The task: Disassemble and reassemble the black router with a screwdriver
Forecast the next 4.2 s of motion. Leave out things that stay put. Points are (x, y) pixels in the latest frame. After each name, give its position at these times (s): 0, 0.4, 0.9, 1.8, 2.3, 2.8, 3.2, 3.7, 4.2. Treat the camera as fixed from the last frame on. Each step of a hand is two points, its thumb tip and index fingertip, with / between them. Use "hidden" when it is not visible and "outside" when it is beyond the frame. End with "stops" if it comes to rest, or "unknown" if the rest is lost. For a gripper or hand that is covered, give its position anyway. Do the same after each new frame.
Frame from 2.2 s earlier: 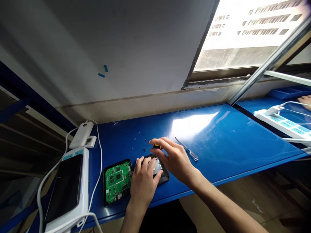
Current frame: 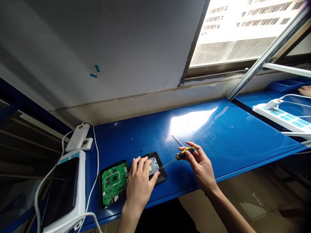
left hand: (154, 170)/(152, 162) (154, 171)/(152, 162) (153, 170)/(152, 162) (160, 173)/(160, 170) (159, 176)/(160, 170) (159, 177)/(161, 170) (159, 178)/(160, 174) (157, 173)/(154, 169) (155, 173)/(157, 171)
right hand: (187, 150)/(186, 143) (187, 150)/(186, 143) (186, 151)/(185, 144) (189, 152)/(187, 145) (188, 152)/(186, 146) (188, 153)/(186, 146) (188, 155)/(187, 148) (189, 155)/(188, 148) (192, 156)/(190, 149)

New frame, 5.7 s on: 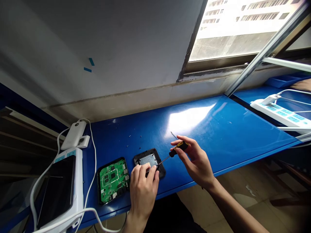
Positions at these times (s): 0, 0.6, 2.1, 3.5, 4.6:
black and yellow screwdriver: (175, 150) (169, 152) (162, 153) (162, 156) (164, 161)
right hand: (177, 150)/(177, 138) (169, 154)/(168, 140) (165, 152)/(157, 142) (162, 158)/(158, 145) (163, 162)/(158, 151)

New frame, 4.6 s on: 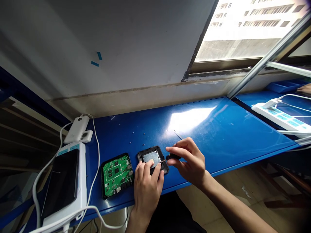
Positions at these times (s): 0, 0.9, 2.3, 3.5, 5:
black and yellow screwdriver: (172, 157) (170, 155) (167, 153) (171, 151) (170, 141)
right hand: (170, 158)/(166, 147) (166, 156)/(166, 147) (165, 156)/(162, 144) (169, 152)/(165, 143) (171, 143)/(166, 129)

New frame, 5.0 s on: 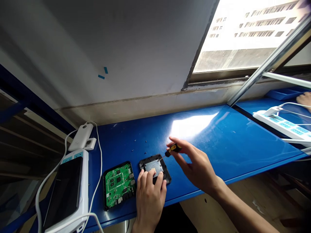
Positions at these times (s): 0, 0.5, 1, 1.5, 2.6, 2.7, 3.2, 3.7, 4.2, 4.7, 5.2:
black and yellow screwdriver: (171, 150) (152, 142) (165, 153) (169, 157) (167, 154) (166, 154) (170, 157) (170, 159) (169, 161) (163, 159) (149, 158)
left hand: (161, 178)/(163, 172) (154, 190)/(157, 185) (146, 188)/(147, 181) (147, 186)/(146, 178) (146, 182)/(146, 168) (146, 181)/(146, 168) (146, 182)/(147, 168) (146, 183)/(147, 167) (146, 183)/(146, 168) (145, 182)/(146, 171) (145, 182)/(146, 171)
right hand: (172, 152)/(168, 138) (152, 143)/(149, 134) (169, 151)/(168, 141) (174, 155)/(172, 146) (170, 151)/(169, 143) (170, 151)/(168, 143) (174, 155)/(173, 147) (175, 159)/(175, 151) (174, 161)/(173, 153) (167, 160)/(165, 150) (144, 162)/(139, 152)

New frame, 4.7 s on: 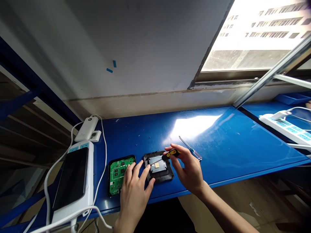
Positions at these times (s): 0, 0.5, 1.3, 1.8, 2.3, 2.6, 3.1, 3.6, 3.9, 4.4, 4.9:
black and yellow screwdriver: (168, 155) (154, 152) (151, 149) (152, 151) (151, 152) (153, 151) (154, 153) (151, 154) stops
right hand: (172, 155)/(170, 146) (150, 156)/(145, 146) (152, 152)/(143, 141) (153, 153)/(143, 144) (145, 156)/(144, 147) (150, 154)/(147, 146) (155, 156)/(146, 147) (154, 155)/(142, 148) (146, 157)/(143, 148) (150, 155)/(144, 143) (153, 153)/(143, 142)

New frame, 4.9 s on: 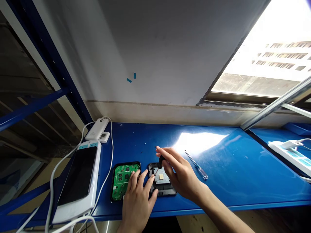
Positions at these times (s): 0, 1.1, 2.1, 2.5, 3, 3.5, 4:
right hand: (164, 163)/(156, 149) (157, 169)/(156, 158) (157, 167)/(155, 160) (161, 167)/(154, 152) (164, 165)/(156, 151) (163, 166)/(156, 152) (163, 167)/(158, 153)

